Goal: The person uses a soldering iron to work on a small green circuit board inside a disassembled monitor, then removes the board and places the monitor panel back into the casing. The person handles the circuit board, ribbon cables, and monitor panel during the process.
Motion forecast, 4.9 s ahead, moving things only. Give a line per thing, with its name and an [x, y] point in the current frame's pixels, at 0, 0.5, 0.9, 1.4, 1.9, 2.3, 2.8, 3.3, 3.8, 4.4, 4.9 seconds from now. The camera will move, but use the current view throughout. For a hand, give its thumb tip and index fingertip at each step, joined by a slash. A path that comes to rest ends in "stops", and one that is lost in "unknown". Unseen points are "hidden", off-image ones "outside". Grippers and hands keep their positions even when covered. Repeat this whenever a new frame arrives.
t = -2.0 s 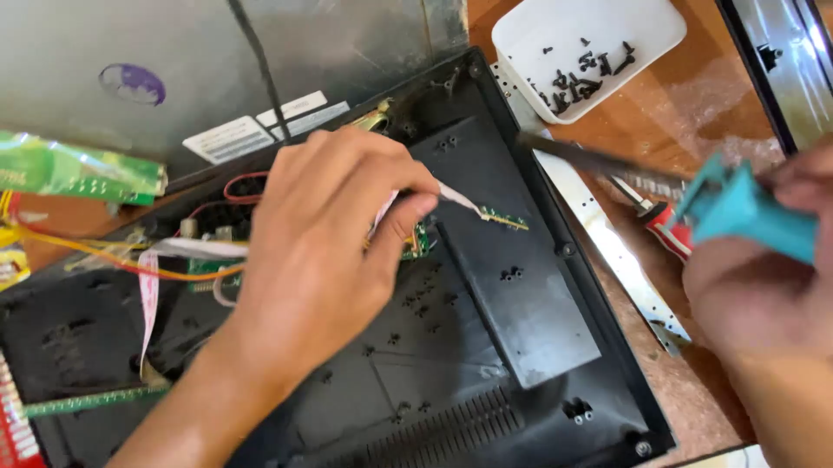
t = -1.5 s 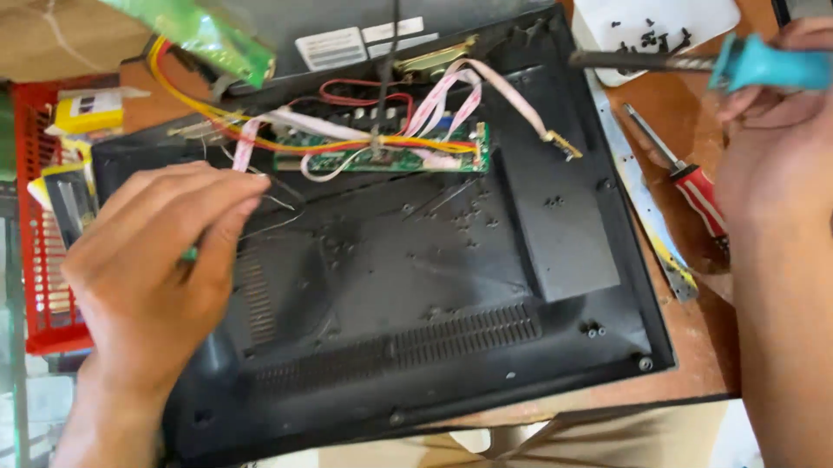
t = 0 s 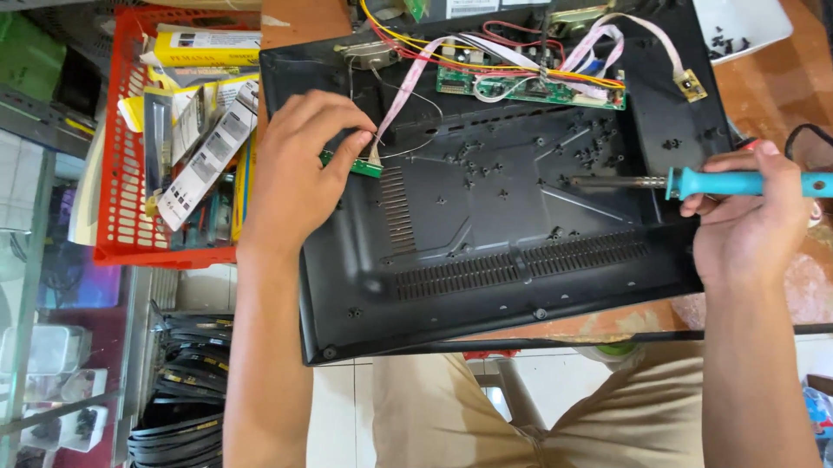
teal-handled soldering iron: [696, 183] [700, 179] [677, 170] [692, 179] [683, 183] [690, 181] [648, 259] [624, 301] [638, 285] [672, 234] [649, 283]
narrow green circuit board with ribbon cable: [351, 164] [354, 165] [349, 183] [353, 199] [419, 202] [453, 234] [442, 227] [450, 224] [486, 222] [516, 202] [509, 207]
thin silver solder wire: [435, 124] [435, 124] [435, 124] [448, 134] [455, 152] [516, 205] [483, 230] [457, 241] [443, 266] [452, 240] [458, 244]
left hand: [364, 132]/[370, 133] [354, 140]/[363, 143] [352, 134]/[358, 131] [357, 141]/[364, 136] [415, 156]/[425, 157] [497, 193]/[497, 198] [462, 181]/[454, 204] [469, 197]/[442, 208] [484, 177]/[465, 186] [503, 142]/[509, 141] [497, 163]/[475, 171]
right hand: [764, 146]/[726, 153] [769, 145]/[727, 161] [696, 166]/[696, 167] [728, 160]/[719, 171] [716, 161]/[711, 173] [731, 157]/[722, 172] [763, 228]/[680, 236] [664, 316]/[651, 302] [677, 298]/[668, 293] [709, 238]/[705, 238] [692, 300]/[687, 289]

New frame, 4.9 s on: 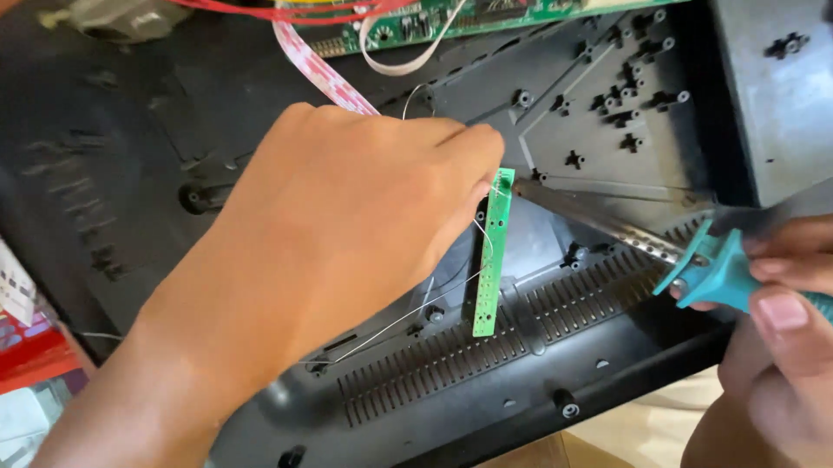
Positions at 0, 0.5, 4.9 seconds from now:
teal-handled soldering iron: [705, 266] [719, 281] hidden
left hand: [458, 168]/[420, 200] [348, 197]/[399, 217] [463, 184]/[427, 204]
right hand: [780, 299]/[765, 271] [796, 324]/[782, 293] unknown

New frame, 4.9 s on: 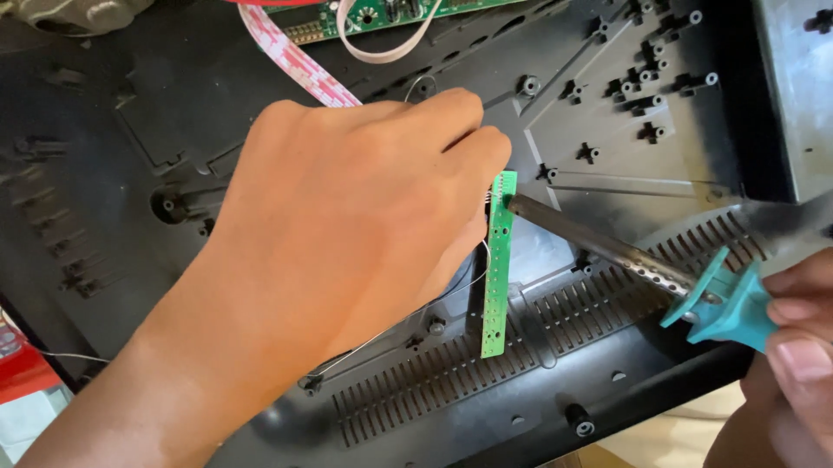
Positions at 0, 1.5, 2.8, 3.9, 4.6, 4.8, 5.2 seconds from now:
teal-handled soldering iron: hidden [687, 305] [686, 316] [684, 328] [685, 328] stops
thin silver solder wire: [423, 308] [445, 300] [458, 297] [465, 297] [479, 243] [479, 240] [451, 123]
left hand: [459, 184]/[419, 208] [447, 187]/[422, 217] [444, 197]/[420, 222] [457, 225]/[431, 236] [454, 235]/[430, 242] [454, 240]/[431, 243] [467, 243]/[433, 258]

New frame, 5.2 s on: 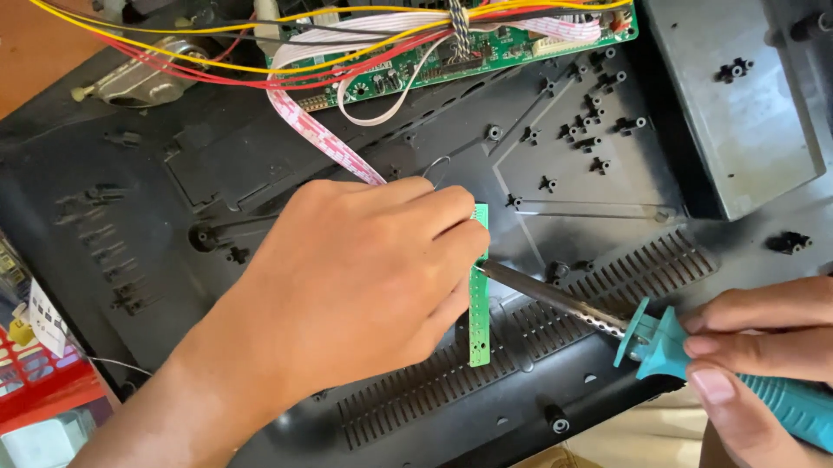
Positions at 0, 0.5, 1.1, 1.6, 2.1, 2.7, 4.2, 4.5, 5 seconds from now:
teal-handled soldering iron: [653, 341] [660, 342] [656, 344] [656, 346] [654, 352] [651, 356] [650, 363] stops
left hand: [453, 262]/[425, 274] [445, 251]/[422, 271] [444, 255]/[424, 284] [444, 260]/[421, 285] [433, 265]/[421, 296] [446, 274]/[417, 293] [445, 278]/[419, 298] stops
right hand: [703, 369]/[695, 349] [711, 369]/[702, 352] [708, 369]/[700, 348] [708, 369]/[703, 346] [701, 371]/[700, 348] [703, 375]/[699, 364] [700, 380]/[696, 368] [696, 384]/[691, 367] [701, 378]/[697, 368]

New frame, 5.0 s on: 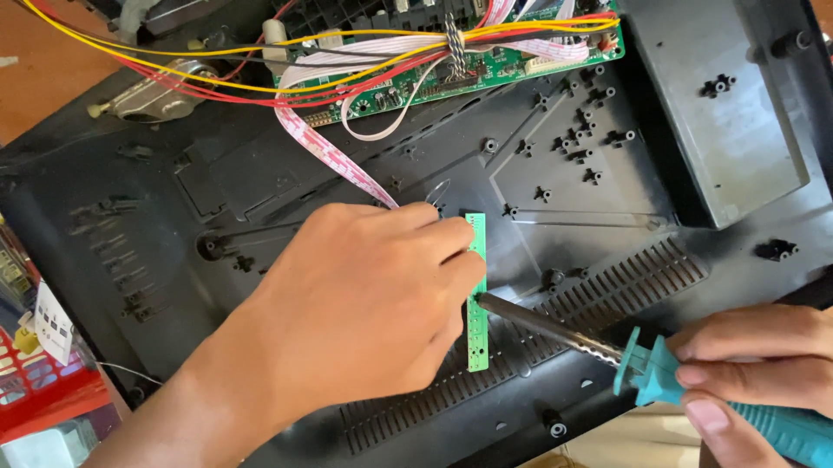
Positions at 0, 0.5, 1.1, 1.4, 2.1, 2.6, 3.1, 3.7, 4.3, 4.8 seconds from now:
teal-handled soldering iron: [646, 368] [648, 371] [645, 374] [645, 374] [655, 378] [649, 379] [645, 388] [643, 387] [643, 393] [639, 394]
thin silver solder wire: [436, 189] [441, 196] [437, 195] [436, 195] [442, 203] [442, 205] [437, 210] [437, 214] stops
left hand: [448, 290]/[421, 309] [443, 293]/[434, 310] [440, 300]/[423, 314] [444, 304]/[424, 315] [451, 311]/[431, 321] [443, 300]/[429, 324] [447, 320]/[425, 331] [450, 323]/[428, 336] [451, 328]/[425, 344] [452, 330]/[425, 340]
right hand: [695, 382]/[692, 372] [700, 385]/[698, 375] [693, 396]/[690, 376] [699, 397]/[693, 379] [710, 397]/[698, 381] [700, 395]/[694, 379] [699, 418]/[687, 385] [699, 415]/[686, 380] [690, 430]/[683, 395] [688, 427]/[677, 394]

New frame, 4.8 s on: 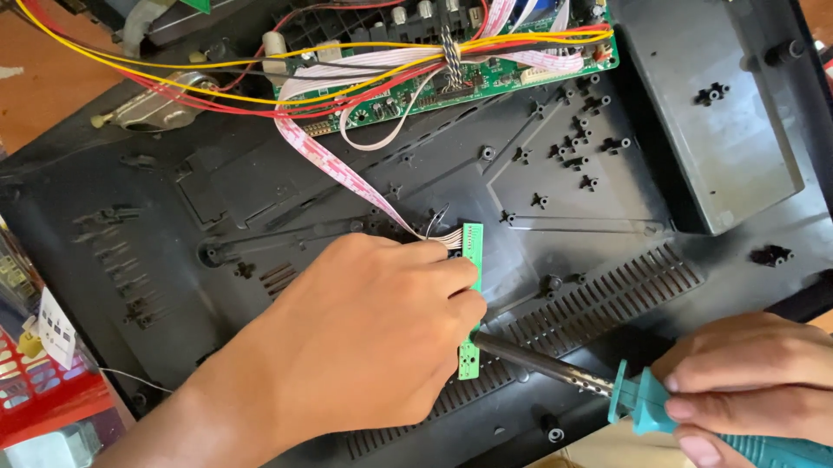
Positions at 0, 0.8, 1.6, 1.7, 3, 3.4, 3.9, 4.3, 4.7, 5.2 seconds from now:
teal-handled soldering iron: [636, 398] [635, 404] [639, 399] [640, 399] [639, 406] [631, 408] [634, 407] [651, 392] [684, 381] [661, 387]
thin silver solder wire: [432, 222] [430, 225] [432, 225] [432, 225] [427, 231] [422, 232] [425, 231] [426, 227] [415, 227] [420, 235]
left hand: [450, 335]/[424, 344] [446, 345]/[419, 355] [443, 337]/[427, 354] [442, 340]/[425, 356] [446, 358]/[421, 368] [441, 360]/[418, 373] [441, 358]/[420, 368] [430, 338]/[410, 360] [426, 335]/[404, 362] [431, 348]/[409, 382]
right hand: [685, 431]/[675, 398] [682, 443]/[668, 410] [682, 436]/[671, 395] [685, 434]/[673, 397] [679, 440]/[664, 410] [672, 442]/[661, 412] [686, 438]/[663, 409] [710, 427]/[690, 402] [732, 410]/[727, 389] [703, 411]/[693, 388]

